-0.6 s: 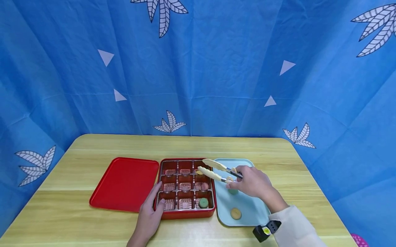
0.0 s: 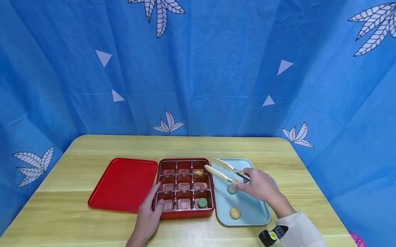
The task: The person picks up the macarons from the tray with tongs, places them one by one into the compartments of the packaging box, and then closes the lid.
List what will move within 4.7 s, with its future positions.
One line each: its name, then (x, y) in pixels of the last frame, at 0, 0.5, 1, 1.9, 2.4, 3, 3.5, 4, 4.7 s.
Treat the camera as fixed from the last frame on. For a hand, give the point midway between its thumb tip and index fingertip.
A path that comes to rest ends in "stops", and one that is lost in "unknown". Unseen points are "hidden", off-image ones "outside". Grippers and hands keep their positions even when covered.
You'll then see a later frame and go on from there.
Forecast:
cream-tipped metal tongs: (230, 175) (238, 177) (247, 187) (258, 203) (264, 210) (264, 217) (262, 222) (261, 225) (260, 225)
right hand: (240, 184) (247, 188) (255, 198) (268, 215) (272, 223) (274, 231) (274, 235) (273, 239) (271, 238)

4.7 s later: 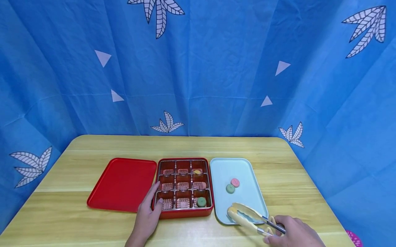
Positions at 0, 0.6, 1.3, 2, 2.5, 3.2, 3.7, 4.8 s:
cream-tipped metal tongs: (259, 222) (258, 218) (254, 210) (250, 206) (243, 205) (225, 205) (213, 209) (214, 209)
yellow macaron: (232, 211) (231, 207) (226, 197) (223, 193) (216, 192) (198, 194) (186, 198) (183, 202)
right hand: (270, 235) (270, 232) (264, 223) (259, 218) (253, 216) (233, 216) (222, 220) (223, 220)

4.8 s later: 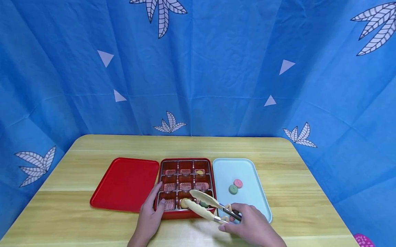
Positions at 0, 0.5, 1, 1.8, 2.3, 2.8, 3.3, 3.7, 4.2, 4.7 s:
cream-tipped metal tongs: (217, 211) (223, 208) (241, 204) (256, 205) (255, 206) (254, 206) (254, 206) (251, 204) (245, 197) (237, 193)
green macaron: (233, 189) (233, 189) (233, 189) (233, 189) (233, 189) (233, 189) (232, 189) (229, 187) (222, 180) (214, 176)
right hand: (226, 223) (231, 219) (249, 217) (262, 214) (261, 213) (260, 214) (259, 215) (256, 213) (252, 210) (244, 205)

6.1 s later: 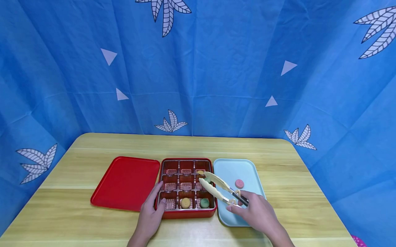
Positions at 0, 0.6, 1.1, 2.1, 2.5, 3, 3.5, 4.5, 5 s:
cream-tipped metal tongs: (226, 193) (224, 192) (217, 190) (212, 189) (220, 188) (228, 189) (242, 192) (261, 197) (259, 197)
green macaron: (206, 180) hidden hidden (186, 186) stops
right hand: (233, 205) (231, 204) (222, 201) (218, 197) (226, 200) (234, 199) (249, 205) (265, 208) (263, 209)

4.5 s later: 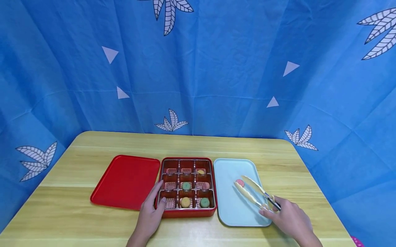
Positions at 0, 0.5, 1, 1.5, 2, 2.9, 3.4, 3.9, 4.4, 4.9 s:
cream-tipped metal tongs: (261, 197) (259, 198) (258, 198) (258, 198) (257, 196) (248, 185) (242, 180) (235, 177) (224, 175) (215, 174)
pink macaron: (239, 183) (239, 183) (239, 183) (240, 182) (239, 181) (230, 170) (223, 166) (214, 163) (205, 164) (196, 164)
right hand: (266, 209) (264, 209) (263, 210) (264, 210) (261, 207) (255, 197) (248, 190) (239, 186) (230, 185) (221, 184)

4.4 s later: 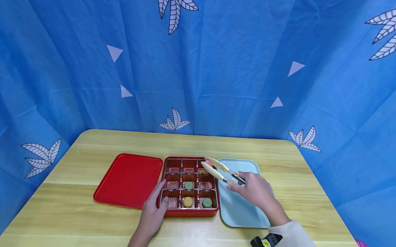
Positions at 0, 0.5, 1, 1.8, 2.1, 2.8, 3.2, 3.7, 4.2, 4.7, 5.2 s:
cream-tipped metal tongs: (227, 175) (218, 174) (212, 174) (211, 175) (212, 175) (214, 175) (218, 174) (241, 174) (272, 181) (289, 188) (294, 189)
pink macaron: (208, 163) (199, 164) (193, 164) (191, 167) (188, 171) stops
right hand: (233, 185) (224, 184) (218, 184) (217, 185) (216, 185) (219, 183) (224, 180) (245, 179) (275, 187) (289, 197) (293, 199)

